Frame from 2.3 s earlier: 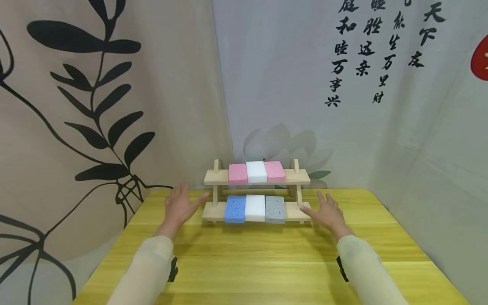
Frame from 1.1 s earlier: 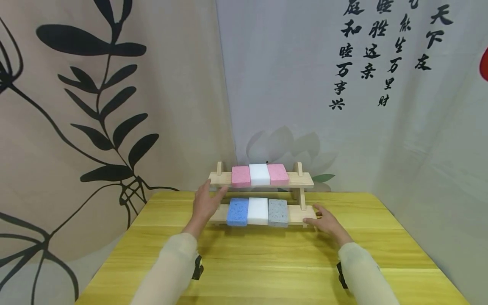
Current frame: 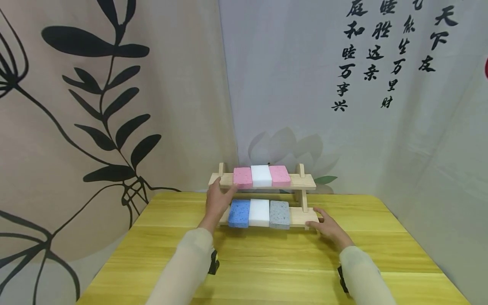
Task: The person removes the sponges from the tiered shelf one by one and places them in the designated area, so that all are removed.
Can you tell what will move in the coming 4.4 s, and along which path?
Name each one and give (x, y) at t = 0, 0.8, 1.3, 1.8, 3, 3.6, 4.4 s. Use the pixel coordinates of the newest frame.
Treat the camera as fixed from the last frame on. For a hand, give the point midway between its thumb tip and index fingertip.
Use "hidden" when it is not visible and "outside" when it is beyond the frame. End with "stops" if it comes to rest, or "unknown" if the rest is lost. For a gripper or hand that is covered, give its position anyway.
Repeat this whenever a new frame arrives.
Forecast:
pink sponge: (242, 176) (242, 176) (243, 176) (242, 176) (234, 177) (220, 171) (188, 181)
left hand: (224, 180) (235, 180) (238, 181) (238, 181) (229, 182) (214, 177) (182, 187)

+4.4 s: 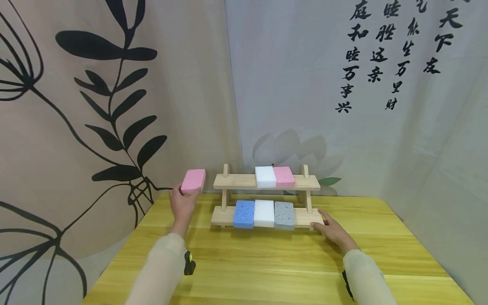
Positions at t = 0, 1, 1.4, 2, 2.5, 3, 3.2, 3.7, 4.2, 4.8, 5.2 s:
pink sponge: (194, 180) (198, 207) (200, 211) stops
left hand: (187, 187) (193, 211) (194, 214) (192, 216) (188, 205) (193, 186) (198, 178) (224, 174) (246, 175) (259, 178) (262, 179)

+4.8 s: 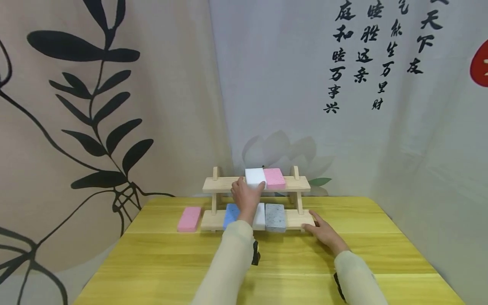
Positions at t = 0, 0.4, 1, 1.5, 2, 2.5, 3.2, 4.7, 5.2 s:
white sponge: (255, 177) (255, 177) (254, 176) (252, 176) (244, 176) (227, 165) (192, 158) (163, 204) (164, 212)
left hand: (249, 180) (253, 181) (251, 182) (250, 182) (240, 181) (223, 171) (187, 164) (156, 209) (158, 216)

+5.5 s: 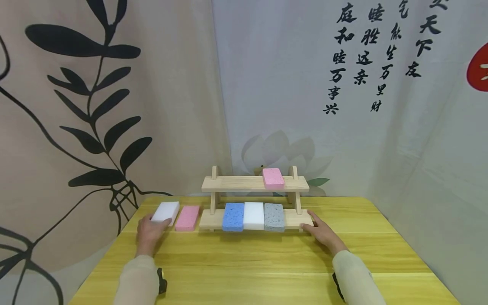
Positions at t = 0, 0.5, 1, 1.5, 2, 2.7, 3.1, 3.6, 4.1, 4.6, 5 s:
left hand: (157, 218) (158, 220) (158, 219) (156, 211) (164, 198) (183, 179) (199, 174) (224, 172) (247, 175) (260, 178) (265, 180)

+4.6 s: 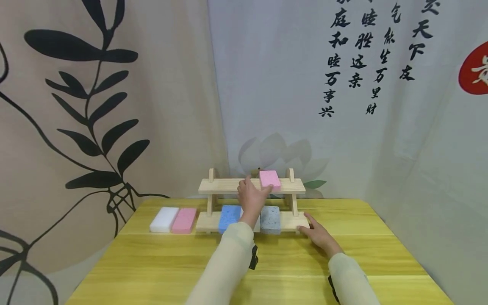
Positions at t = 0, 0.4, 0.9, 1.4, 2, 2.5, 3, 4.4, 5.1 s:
pink sponge: (270, 180) (269, 179) (269, 179) (270, 179) (269, 180) (260, 175) (244, 168) (170, 172) (146, 191)
left hand: (256, 180) (262, 182) (267, 181) (267, 184) (264, 186) (255, 183) (237, 175) (162, 179) (136, 196)

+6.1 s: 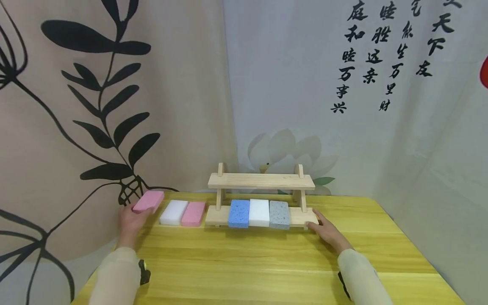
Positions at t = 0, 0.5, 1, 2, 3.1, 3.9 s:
pink sponge: (149, 202) (148, 210) (150, 213) stops
left hand: (140, 207) (138, 215) (141, 217) (145, 203) (185, 191) (214, 202)

